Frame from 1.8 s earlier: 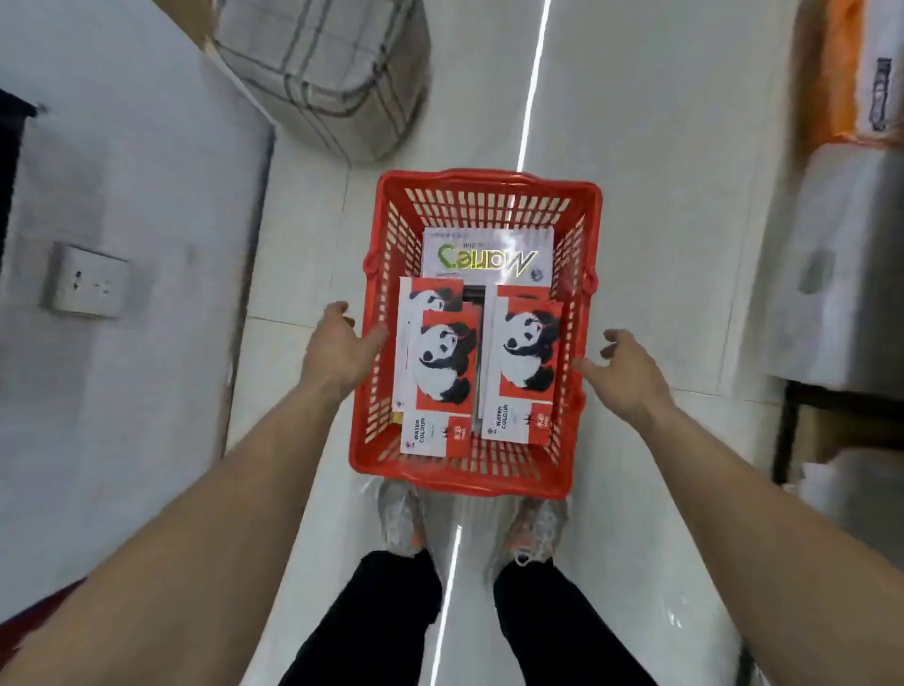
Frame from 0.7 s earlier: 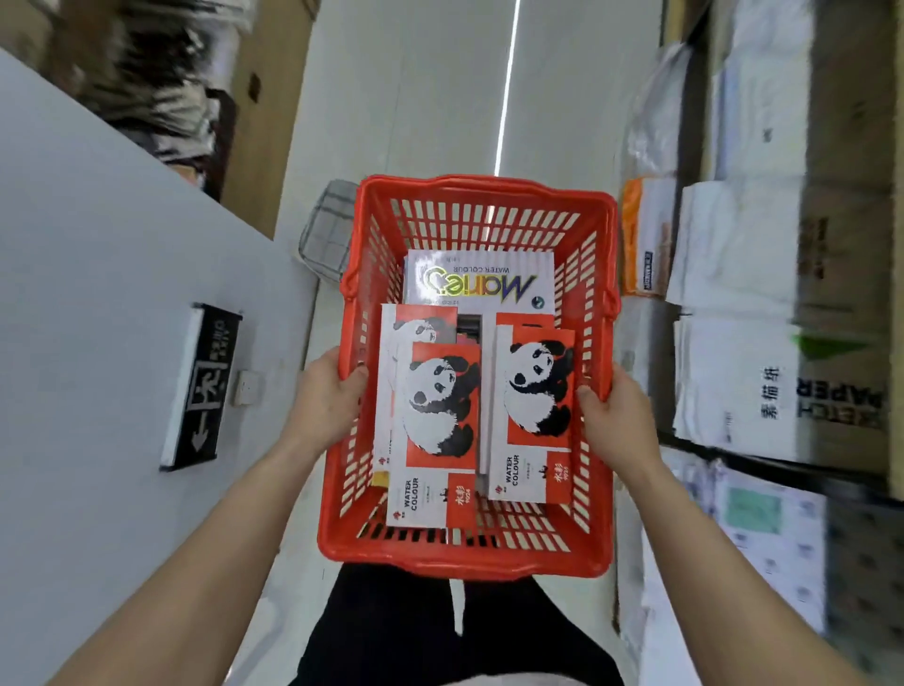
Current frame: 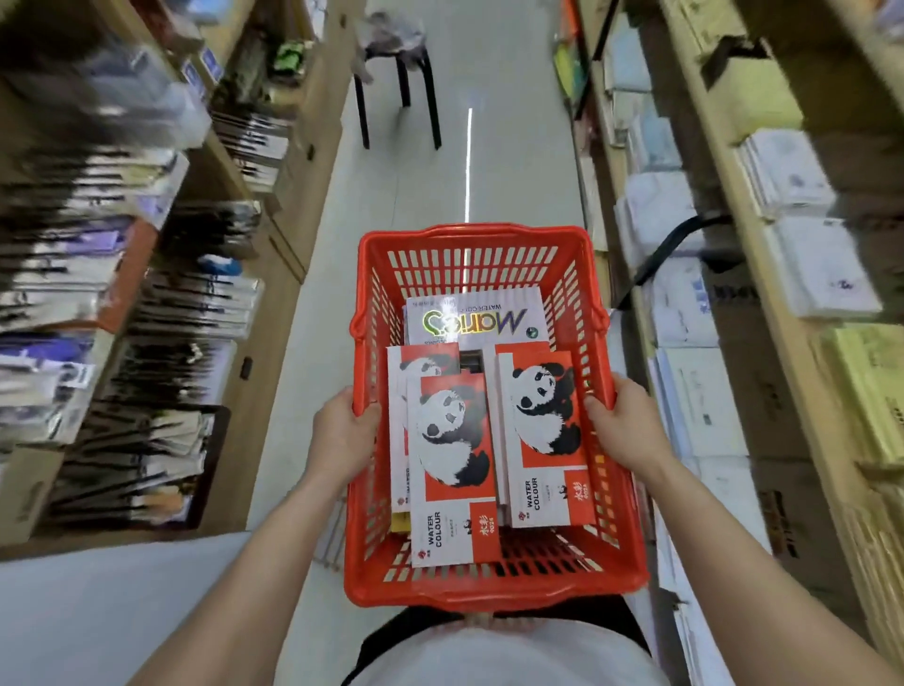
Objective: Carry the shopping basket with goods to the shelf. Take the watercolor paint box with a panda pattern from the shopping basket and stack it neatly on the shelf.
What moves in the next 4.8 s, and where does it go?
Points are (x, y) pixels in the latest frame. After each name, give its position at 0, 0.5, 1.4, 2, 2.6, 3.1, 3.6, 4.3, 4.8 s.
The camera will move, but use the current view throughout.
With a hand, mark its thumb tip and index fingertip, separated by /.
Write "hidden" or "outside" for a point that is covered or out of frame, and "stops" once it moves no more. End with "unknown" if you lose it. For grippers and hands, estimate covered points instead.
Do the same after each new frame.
red plastic shopping basket: (487, 417) (475, 145) outside outside stops
stack of panda watercolor boxes: (449, 455) (449, 163) outside outside outside outside outside outside outside
stack of panda watercolor boxes: (540, 436) (517, 143) outside outside outside outside outside outside outside
stack of Marie's watercolor boxes: (476, 321) (459, 92) outside outside outside stops
left hand: (373, 404)/(383, 404) (395, 123)/(397, 129) outside outside outside outside outside outside outside
right hand: (592, 398)/(586, 388) (546, 121)/(542, 122) outside outside outside outside outside outside outside

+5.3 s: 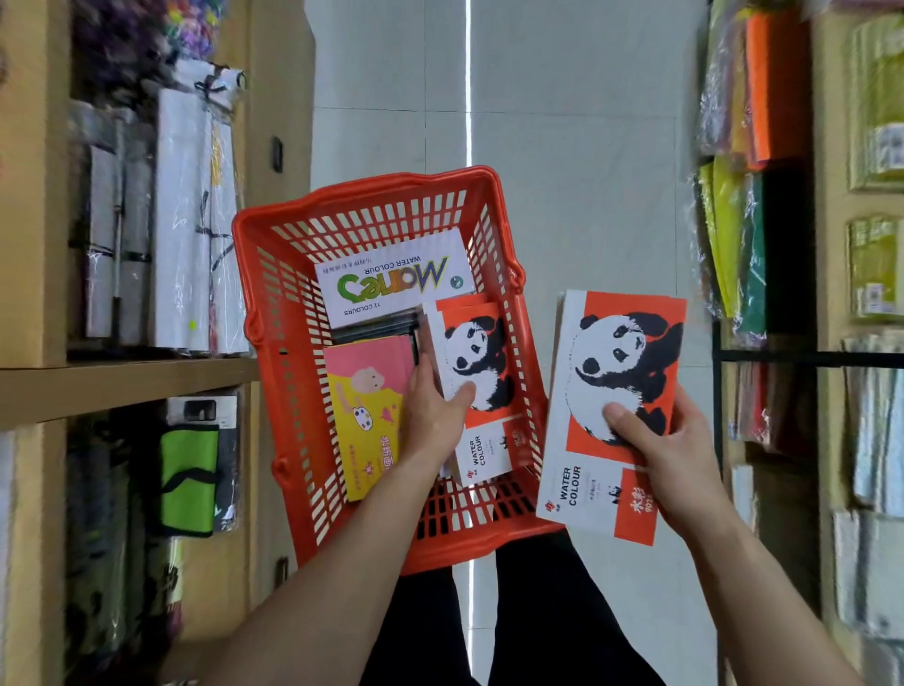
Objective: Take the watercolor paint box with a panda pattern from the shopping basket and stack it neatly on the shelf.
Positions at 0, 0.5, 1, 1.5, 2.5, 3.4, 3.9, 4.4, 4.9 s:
stack of panda watercolor boxes: (614, 413) (603, 420) (461, 547) hidden hidden hidden hidden hidden hidden
stack of panda watercolor boxes: (476, 389) (473, 397) outside hidden hidden hidden hidden hidden hidden
left hand: (473, 382)/(442, 350) (474, 390)/(425, 333) (151, 641)/outside unknown
right hand: (609, 407)/(621, 375) (597, 409)/(620, 373) (446, 494)/(460, 386) unknown

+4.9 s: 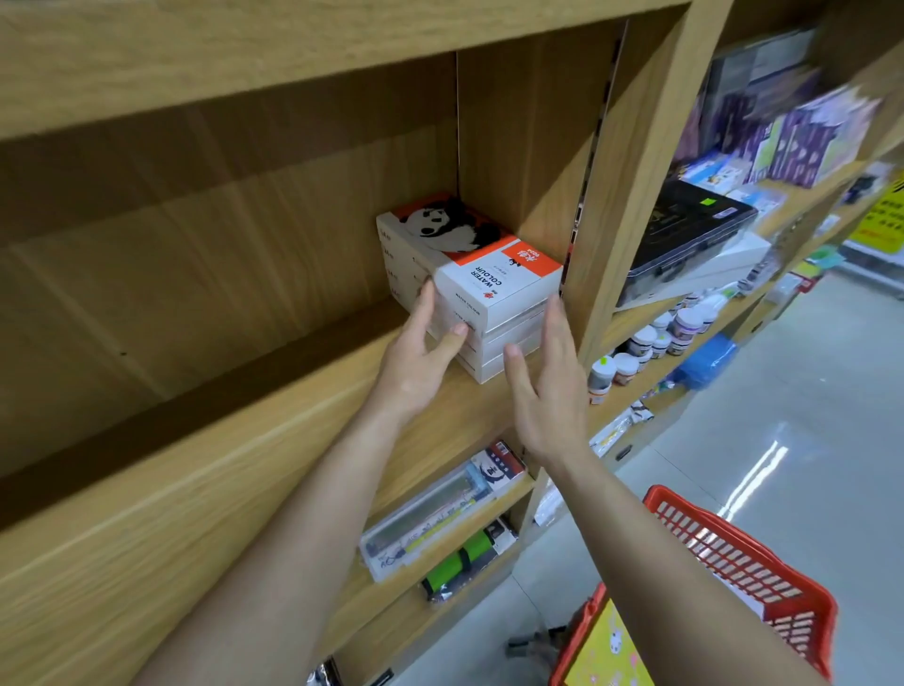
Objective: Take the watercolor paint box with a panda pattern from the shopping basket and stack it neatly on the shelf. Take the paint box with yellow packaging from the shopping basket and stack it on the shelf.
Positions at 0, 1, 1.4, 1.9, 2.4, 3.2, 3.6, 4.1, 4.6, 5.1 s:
red plastic shopping basket: (695, 615) (695, 615) (746, 595) (709, 570) (713, 574) (713, 592) (709, 592) (709, 600) (707, 608) (709, 625)
stack of yellow and pink paint boxes: (610, 655) (610, 655) (610, 655) (623, 648) (624, 656) (623, 657) (616, 656) (619, 655) (622, 653) (637, 646)
left hand: (462, 325)/(432, 279) (633, 614)/(615, 577) (616, 585)/(608, 557) (616, 589)/(616, 568) (617, 585)/(616, 568) (614, 584)/(613, 572) (616, 584)/(621, 575) (620, 582)/(624, 574) stops
right hand: (514, 338)/(556, 293) (724, 677)/(734, 671) (646, 613)/(663, 605) (636, 604)/(654, 625) (640, 623)/(648, 609) (639, 622)/(643, 606) (631, 625)/(636, 615) (636, 624)/(638, 615) (637, 628)/(643, 605) (644, 640)/(669, 607)

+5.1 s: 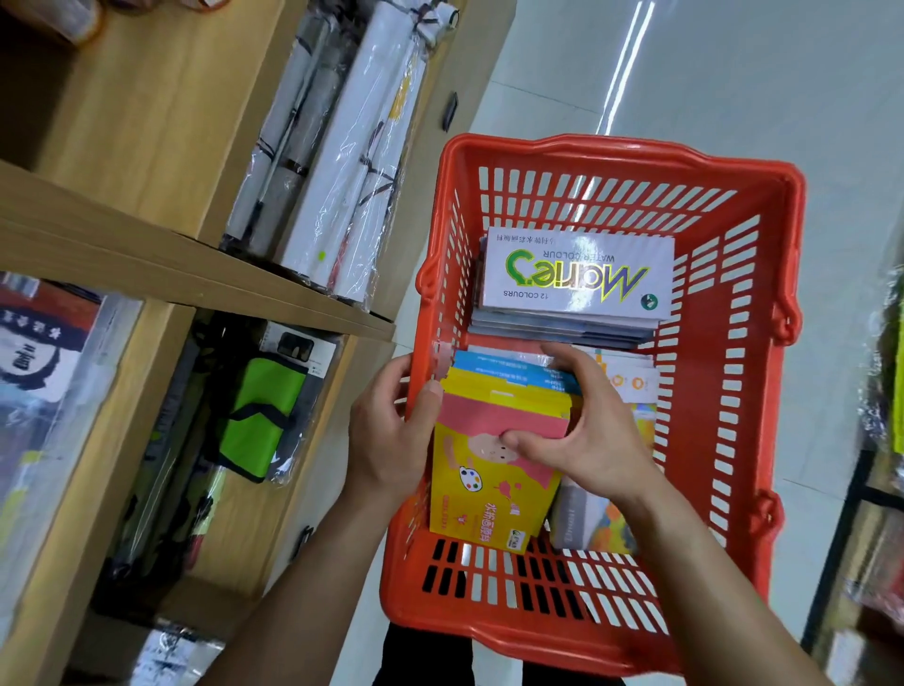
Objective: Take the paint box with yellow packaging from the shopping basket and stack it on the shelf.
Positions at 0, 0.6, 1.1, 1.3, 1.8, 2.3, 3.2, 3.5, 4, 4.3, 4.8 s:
red plastic shopping basket: (596, 403) (615, 445) stops
stack of yellow and pink paint boxes: (499, 453) (545, 446) (789, 473) (865, 530) hidden hidden hidden hidden hidden hidden hidden
left hand: (431, 374)/(443, 354) (439, 384)/(423, 348) (693, 486)/(551, 313) (778, 558)/(601, 344) unknown
right hand: (504, 444)/(536, 349) (554, 418)/(570, 331) outside outside unknown

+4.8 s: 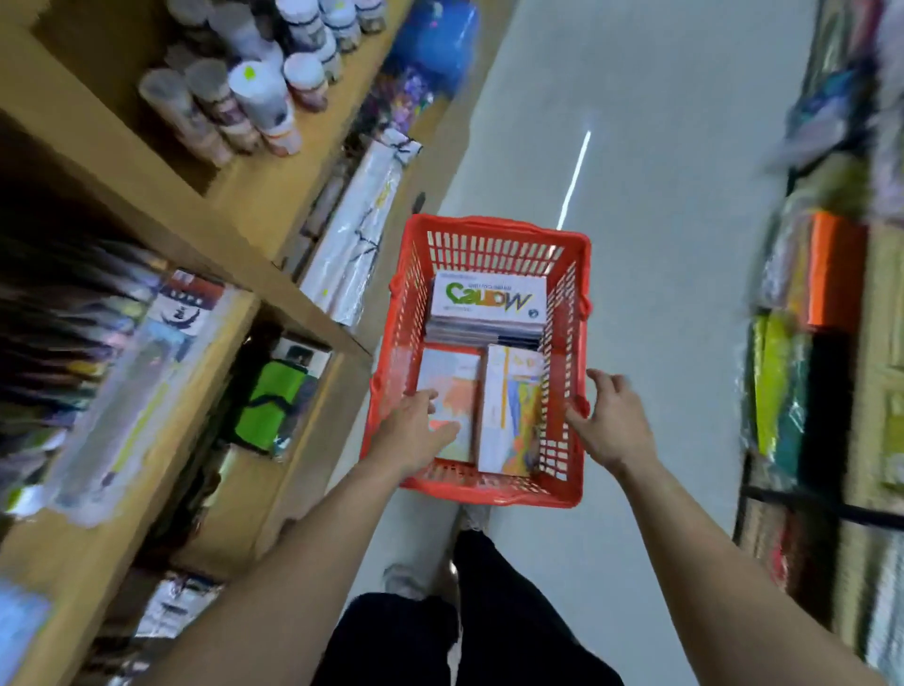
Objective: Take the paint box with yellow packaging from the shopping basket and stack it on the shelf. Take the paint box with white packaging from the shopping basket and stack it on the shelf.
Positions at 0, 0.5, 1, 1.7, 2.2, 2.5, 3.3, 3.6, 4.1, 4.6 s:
red plastic shopping basket: (480, 361) (485, 352) (482, 354) (461, 359) stops
stack of white paint boxes with colorful artwork: (510, 410) (511, 409) (516, 407) (427, 341) outside hidden hidden hidden outside outside
left hand: (459, 427)/(435, 397) (509, 408)/(483, 378) (518, 409)/(490, 363) (415, 341)/(402, 302) outside unknown
right hand: (566, 411)/(586, 383) (555, 399)/(582, 360) (553, 400)/(584, 363) (441, 344)/(448, 295) outside unknown

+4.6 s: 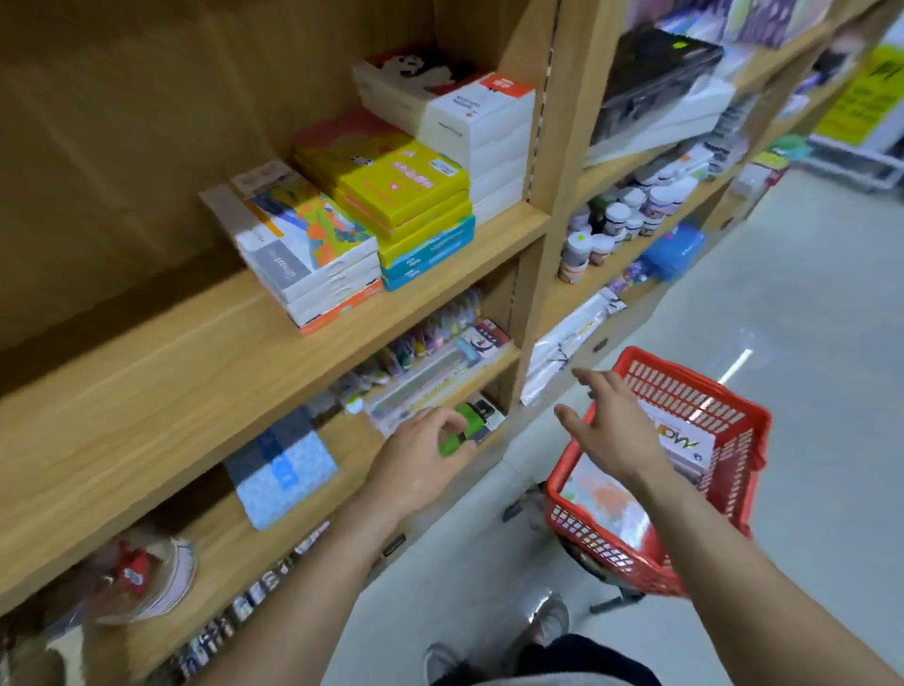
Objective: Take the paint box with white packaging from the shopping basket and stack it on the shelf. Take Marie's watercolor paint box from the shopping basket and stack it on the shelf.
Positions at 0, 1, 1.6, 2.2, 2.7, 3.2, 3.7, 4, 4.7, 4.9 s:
red plastic shopping basket: (657, 474) (658, 472) (655, 465) (658, 455) (658, 452) (658, 450) (655, 455) (655, 455) (664, 458) (664, 458)
stack of Marie's watercolor boxes: (675, 438) (675, 438) (663, 429) (658, 429) (657, 427) (655, 426) (661, 414) (658, 409) (677, 420) (680, 426)
left hand: (470, 441)/(466, 427) (617, 392)/(604, 363) (604, 409)/(609, 375) (607, 408)/(608, 376) (609, 407)/(609, 374) (610, 406)/(610, 373) (606, 409)/(605, 373) (602, 413)/(600, 374) (623, 410)/(597, 374) (623, 400)/(594, 373)
right hand: (556, 406)/(574, 373) (665, 473)/(686, 484) (666, 441)/(693, 479) (668, 434)/(694, 476) (666, 444)/(693, 484) (662, 441)/(686, 477) (671, 424)/(701, 469) (667, 413)/(699, 466) (681, 422)/(742, 446) (688, 430)/(745, 441)

